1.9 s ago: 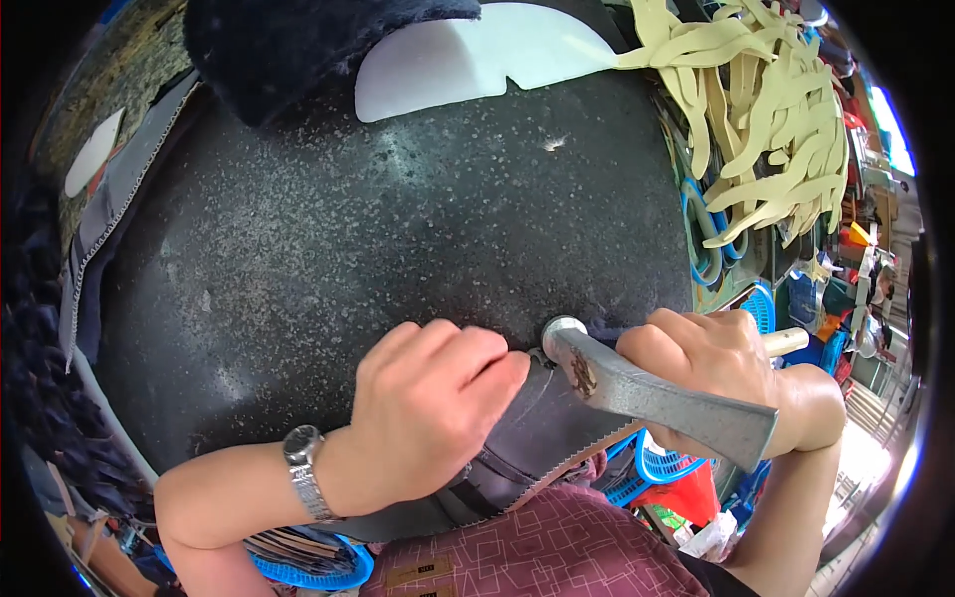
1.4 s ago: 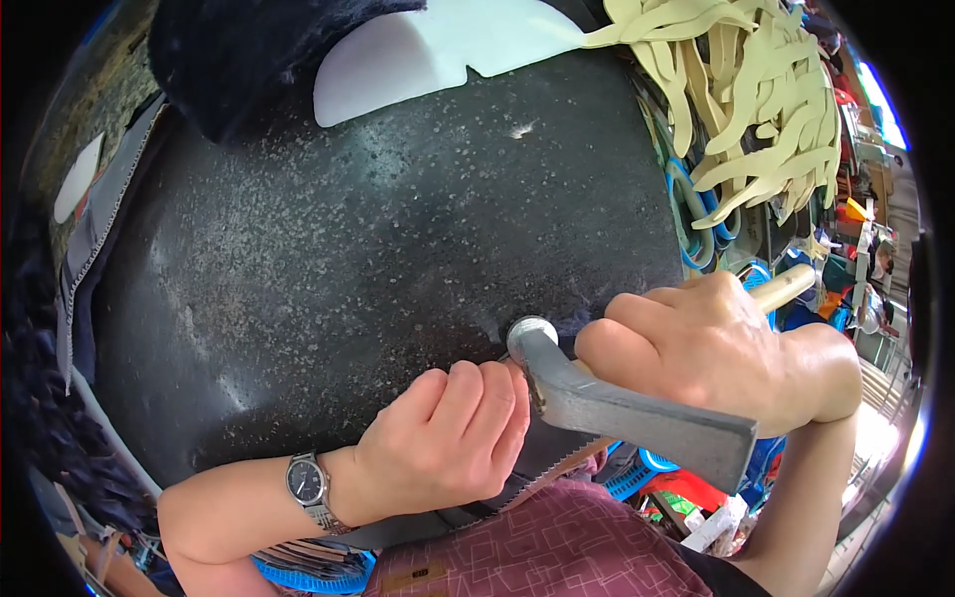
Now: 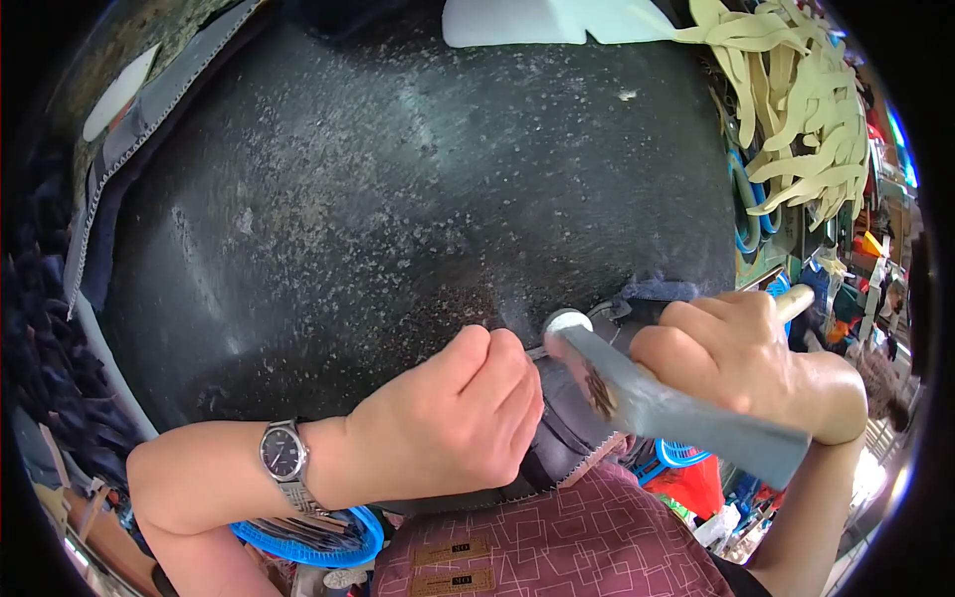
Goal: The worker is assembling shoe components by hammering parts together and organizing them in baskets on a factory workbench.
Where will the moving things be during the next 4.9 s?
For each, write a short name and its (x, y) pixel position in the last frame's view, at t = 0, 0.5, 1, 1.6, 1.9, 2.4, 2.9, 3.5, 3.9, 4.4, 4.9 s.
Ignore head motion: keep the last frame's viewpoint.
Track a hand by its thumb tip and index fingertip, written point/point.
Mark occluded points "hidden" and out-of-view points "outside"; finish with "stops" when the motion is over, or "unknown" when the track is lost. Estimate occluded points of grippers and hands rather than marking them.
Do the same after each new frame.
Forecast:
metal cobbler's hammer: (657, 403) (653, 404) (626, 421) (586, 456) (598, 443) (579, 449) (566, 462) (525, 475) (490, 506) (490, 492) (491, 491)
grey fur-lined shoe upper with tan edge: (549, 433) (549, 427) (537, 430) (536, 439) (534, 441) (525, 439) (522, 447) (497, 455) (504, 444) (480, 455) (474, 453)
left hand: (497, 385)/(510, 367) (481, 410)/(489, 381) (492, 408)/(489, 388) (462, 437)/(459, 403) (446, 436)/(450, 418) (431, 459)/(445, 422) (428, 462)/(430, 426) (379, 475)/(389, 455) (387, 470)/(382, 447) (380, 451)/(358, 443) (369, 468)/(364, 441)
right hand: (644, 383)/(662, 367) (644, 395)/(650, 364) (629, 397)/(630, 374) (600, 422)/(609, 419) (597, 429)/(582, 402) (586, 429)/(575, 405) (570, 439)/(559, 425) (519, 456)/(511, 440) (499, 479)/(485, 465) (486, 472)/(472, 457) (491, 477)/(467, 452)

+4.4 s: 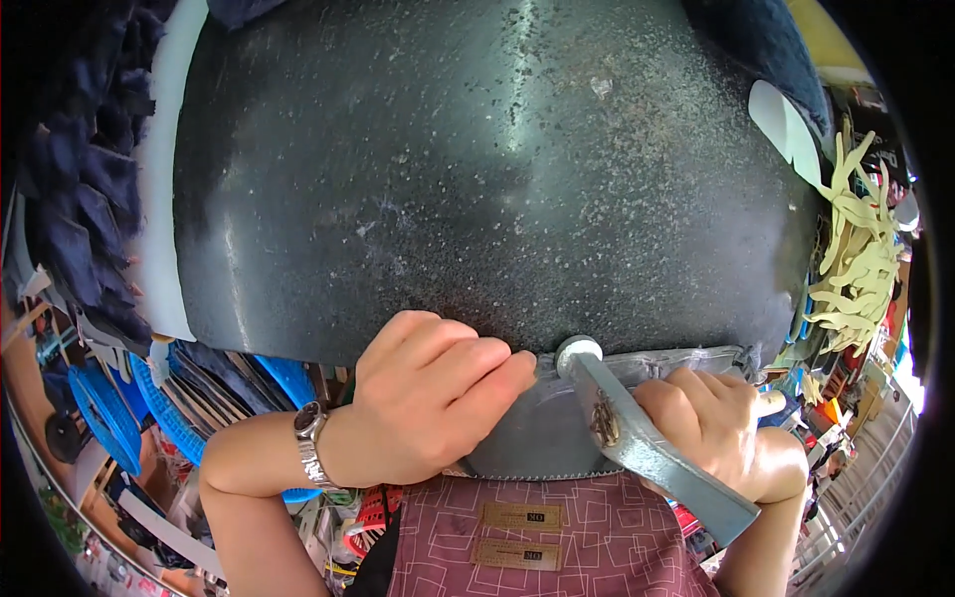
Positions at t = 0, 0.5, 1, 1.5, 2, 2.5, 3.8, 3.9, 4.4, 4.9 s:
metal cobbler's hammer: (642, 442) (643, 441) (646, 437) (729, 376) outside outside (732, 427) (730, 430) (750, 405) (750, 407)
grey fur-lined shoe upper with tan edge: (582, 418) (580, 413) (587, 411) (586, 404) outside stops
grey fur-lined shoe upper with tan edge: hidden hidden hidden hidden hidden hidden (599, 403) (588, 384) (618, 422) (638, 418)
left hand: (508, 382)/(522, 362) (489, 398)/(522, 362) (509, 386)/(522, 362) (545, 416)/(542, 394) unknown
right hand: (630, 425)/(647, 402) (635, 430)/(641, 397) (635, 416)/(645, 390) (703, 390)/(732, 340) outside outside (715, 428)/(736, 395) (718, 425)/(736, 395) (737, 410)/(753, 380) (736, 400)/(754, 378)

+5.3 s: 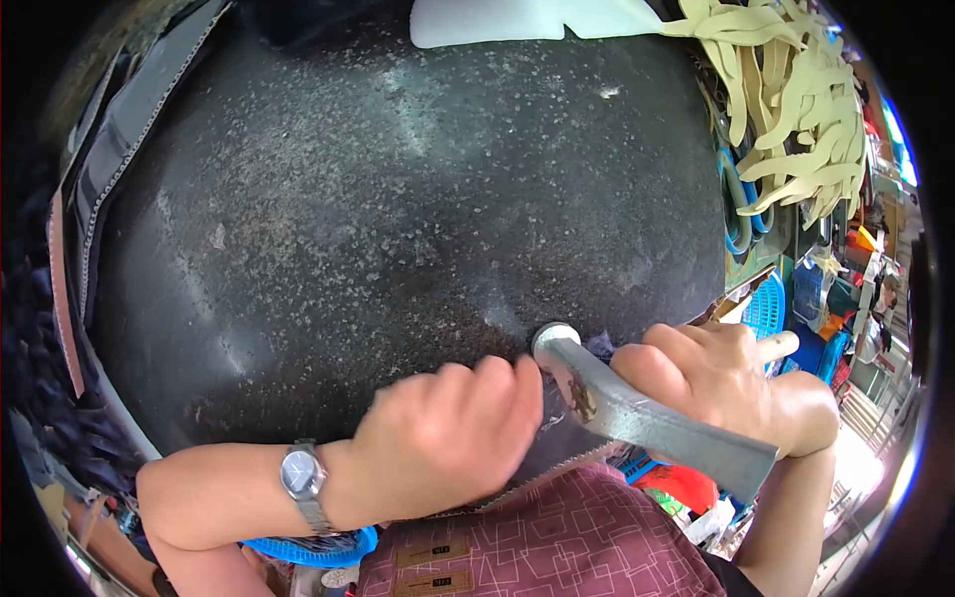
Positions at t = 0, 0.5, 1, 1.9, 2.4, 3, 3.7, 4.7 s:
metal cobbler's hammer: (634, 415) (644, 412) (638, 428) (614, 441) (572, 476) (559, 477) (553, 469) (587, 450)
grey fur-lined shoe upper with tan edge: (537, 448) (530, 443) (558, 436) (538, 438) (519, 447) (491, 454) (484, 457) (527, 433)
left hand: (509, 408)/(493, 385) (510, 404)/(504, 381) (507, 404)/(496, 400) (474, 420)/(480, 400) (441, 435)/(449, 421) (431, 457)/(431, 424) (407, 479)/(406, 447) (430, 427)/(434, 405)
right hand: (627, 408)/(638, 382) (634, 407)/(619, 371) (622, 403)/(641, 384) (613, 421)/(617, 400) (589, 444)/(589, 429) (565, 454)/(552, 431) (553, 461)/(532, 435) (571, 437)/(569, 405)

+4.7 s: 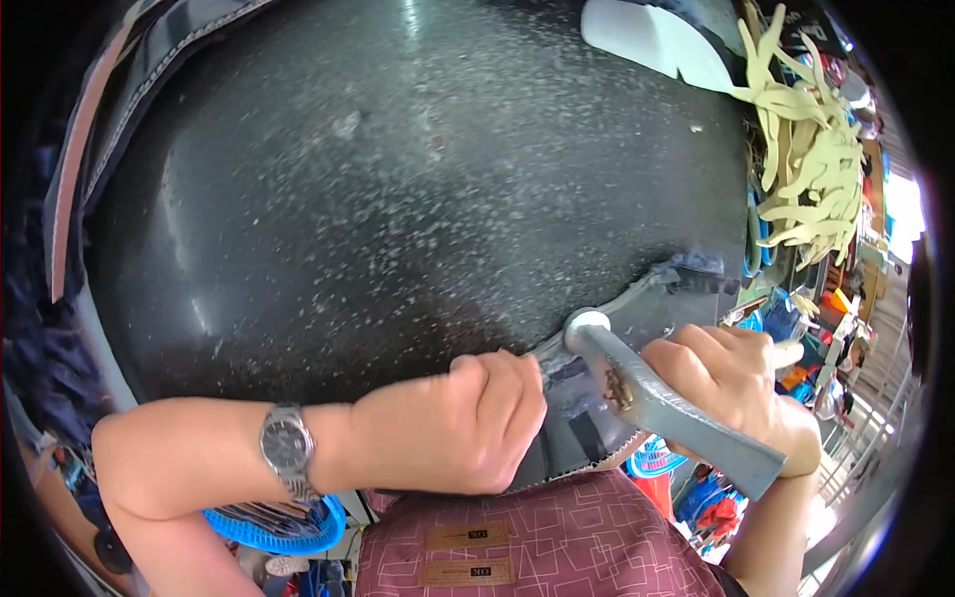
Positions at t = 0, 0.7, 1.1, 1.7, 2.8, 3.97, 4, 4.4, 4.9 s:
metal cobbler's hammer: (664, 406) (633, 419) (624, 430) (685, 363) (603, 425) (615, 418) (612, 418) (600, 437) (723, 383)
grey fur-lined shoe upper with tan edge: (579, 406) (560, 411) (560, 409) (593, 388) (559, 409) (577, 392) (576, 392) (579, 385) (581, 381)
left hand: (504, 387)/(517, 363) (471, 410)/(491, 370) (489, 420)/(500, 385) (518, 391)/(531, 362) (449, 435)/(475, 402) (470, 431)/(477, 405) (471, 432)/(480, 407) (480, 427)/(475, 399) (520, 419)/(501, 376)
right hand: (644, 398)/(657, 362) (624, 419)/(620, 381) (620, 410)/(616, 380) (665, 377)/(657, 339) (603, 412)/(594, 382) (605, 417)/(586, 377) (606, 416)/(587, 377) (605, 419)/(588, 394) (645, 414)/(682, 366)

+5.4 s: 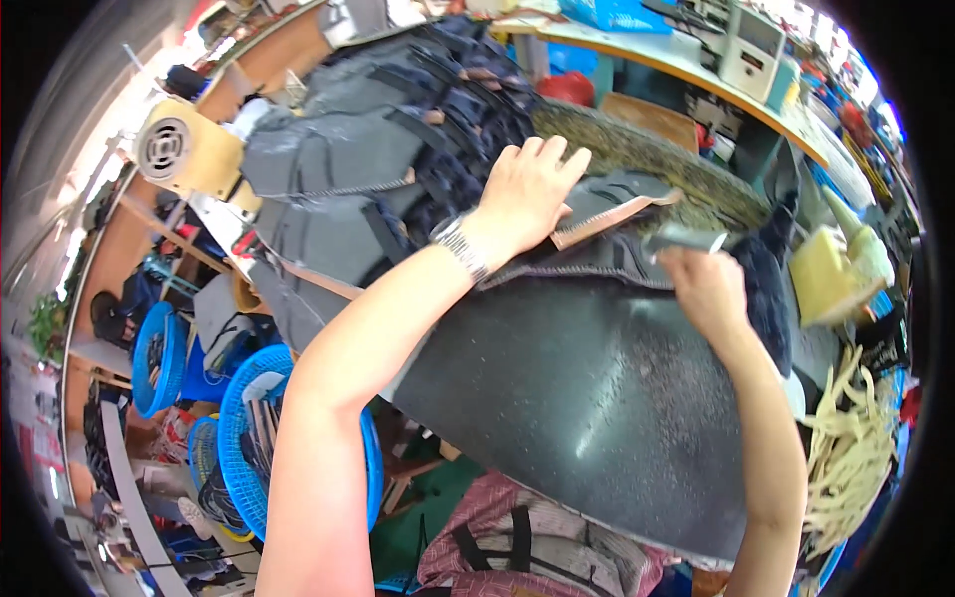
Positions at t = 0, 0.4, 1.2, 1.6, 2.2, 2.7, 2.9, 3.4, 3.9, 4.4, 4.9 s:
metal cobbler's hammer: (689, 242) (704, 331) (696, 376) (772, 482) (739, 583) (711, 571) (719, 565) (722, 552) (715, 551) (703, 549) (687, 554)
grey fur-lined shoe upper: (340, 152) (358, 166) (452, 308) (588, 545) (648, 549) (625, 529) (630, 535) (643, 543) stops
left hand: (571, 202)/(585, 151) (314, 152)/(288, 134) (366, 299)/(363, 262) (646, 541)/(647, 523) (648, 534)/(665, 513) (684, 503)/(692, 498) (676, 511)/(683, 509) (661, 519)/(683, 512) (654, 524)/(675, 513) (658, 521)/(656, 510) (621, 520)/(642, 509)
right hand: (666, 259)/(669, 264) (672, 325)/(687, 319) (658, 389)/(670, 381) (740, 487)/(749, 481) (712, 584)/(738, 562) (698, 578)/(716, 550) (705, 572)/(719, 546) (714, 555)/(731, 537) (709, 552)/(725, 532) (704, 547)/(718, 529) (692, 553)/(707, 535)

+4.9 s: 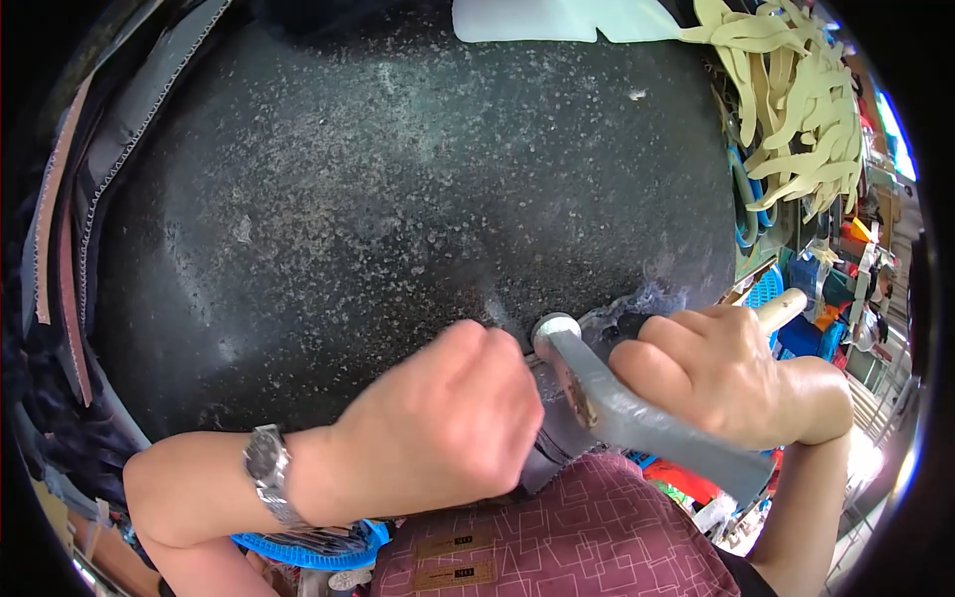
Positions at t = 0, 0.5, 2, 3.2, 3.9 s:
metal cobbler's hammer: (630, 418) (629, 414) (580, 457) (635, 429) (588, 434)
grey fur-lined shoe upper: (549, 425) (525, 431) (498, 454) (537, 432) (546, 398)
left hand: (482, 422)/(500, 382) (483, 402)/(480, 381) (427, 450)/(430, 434) (492, 417)/(479, 418) (439, 459)/(444, 431)
right hand: (639, 397)/(648, 369) (620, 405)/(622, 375) (574, 437)/(572, 422) (592, 423)/(592, 402) (582, 424)/(548, 396)

